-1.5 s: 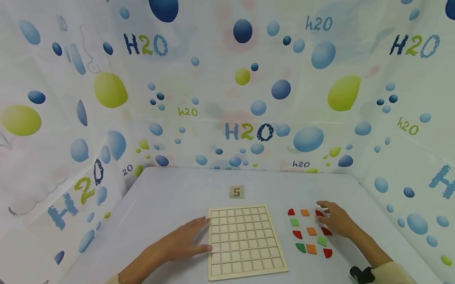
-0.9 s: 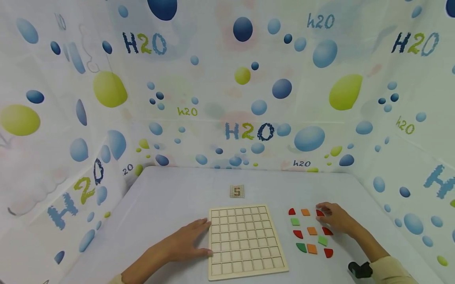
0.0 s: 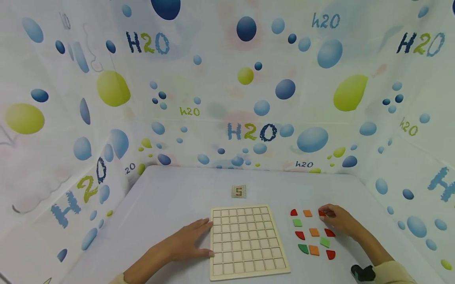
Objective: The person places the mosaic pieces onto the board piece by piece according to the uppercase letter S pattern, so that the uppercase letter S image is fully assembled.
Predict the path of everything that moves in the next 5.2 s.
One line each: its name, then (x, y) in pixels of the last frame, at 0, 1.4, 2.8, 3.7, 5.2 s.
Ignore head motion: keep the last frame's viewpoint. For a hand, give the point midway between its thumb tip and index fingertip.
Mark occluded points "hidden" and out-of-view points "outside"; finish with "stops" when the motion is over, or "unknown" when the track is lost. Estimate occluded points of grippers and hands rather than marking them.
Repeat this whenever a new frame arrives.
red quarter-circle mosaic piece: (322, 213) (276, 209) (249, 218) stops
right hand: (314, 215) (268, 211) (243, 221) (286, 203) (299, 213)

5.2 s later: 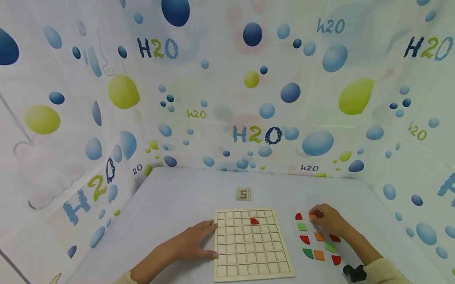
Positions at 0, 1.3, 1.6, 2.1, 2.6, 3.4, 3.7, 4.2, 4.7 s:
orange square mosaic piece: (313, 217) (263, 213) (251, 216) (245, 221) stops
right hand: (304, 217) (255, 214) (243, 218) (238, 222) (239, 223) (255, 210) (277, 204) (291, 212) (291, 217)

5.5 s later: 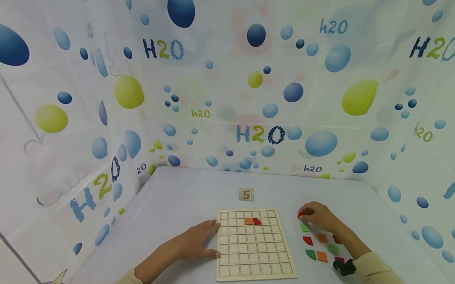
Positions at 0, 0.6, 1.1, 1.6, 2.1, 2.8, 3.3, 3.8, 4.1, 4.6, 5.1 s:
red quarter-circle mosaic piece: (301, 215) (285, 210) (258, 214) (242, 217) (239, 221) stops
right hand: (293, 217) (279, 212) (250, 216) (235, 220) (233, 224) (235, 224) (245, 217) (285, 208) (298, 220) (297, 226) (296, 228)

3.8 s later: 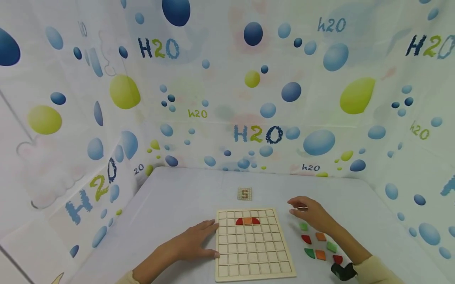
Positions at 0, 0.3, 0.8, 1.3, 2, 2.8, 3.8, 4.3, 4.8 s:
light green square mosaic piece: (304, 226) (304, 226) (304, 226) (303, 226) (295, 221) (250, 223) (239, 229) stops
right hand: (283, 207) (296, 220) (295, 225) (294, 227) (287, 222) (242, 224) (233, 234) (241, 228) (279, 221)

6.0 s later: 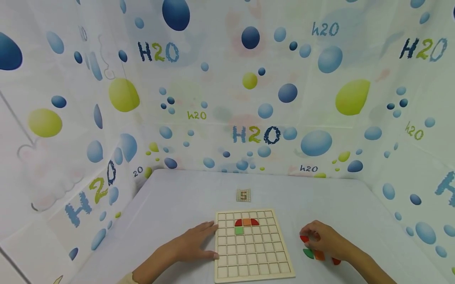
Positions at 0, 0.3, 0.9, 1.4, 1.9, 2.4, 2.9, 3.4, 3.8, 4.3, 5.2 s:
red quarter-circle mosaic piece: (304, 238) (304, 238) (303, 236) (286, 229) (253, 233) (239, 238) stops
right hand: (297, 240) (298, 240) (295, 238) (278, 232) (244, 235) (232, 242) (233, 242) (233, 242) (240, 240) (286, 223) (308, 235)

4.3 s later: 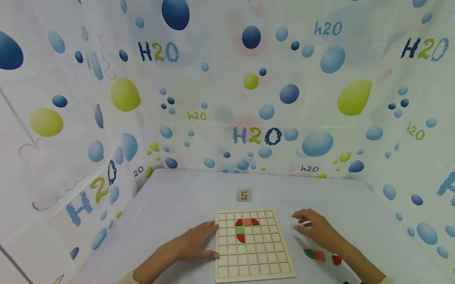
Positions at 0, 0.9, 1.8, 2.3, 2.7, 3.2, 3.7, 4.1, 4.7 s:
orange square mosaic piece: (320, 237) (319, 236) (315, 234) (292, 227) (266, 229) (250, 235) stops
right hand: (287, 223) (309, 235) (306, 235) (283, 227) (258, 230) (242, 237) (243, 241) (243, 243) (248, 239)

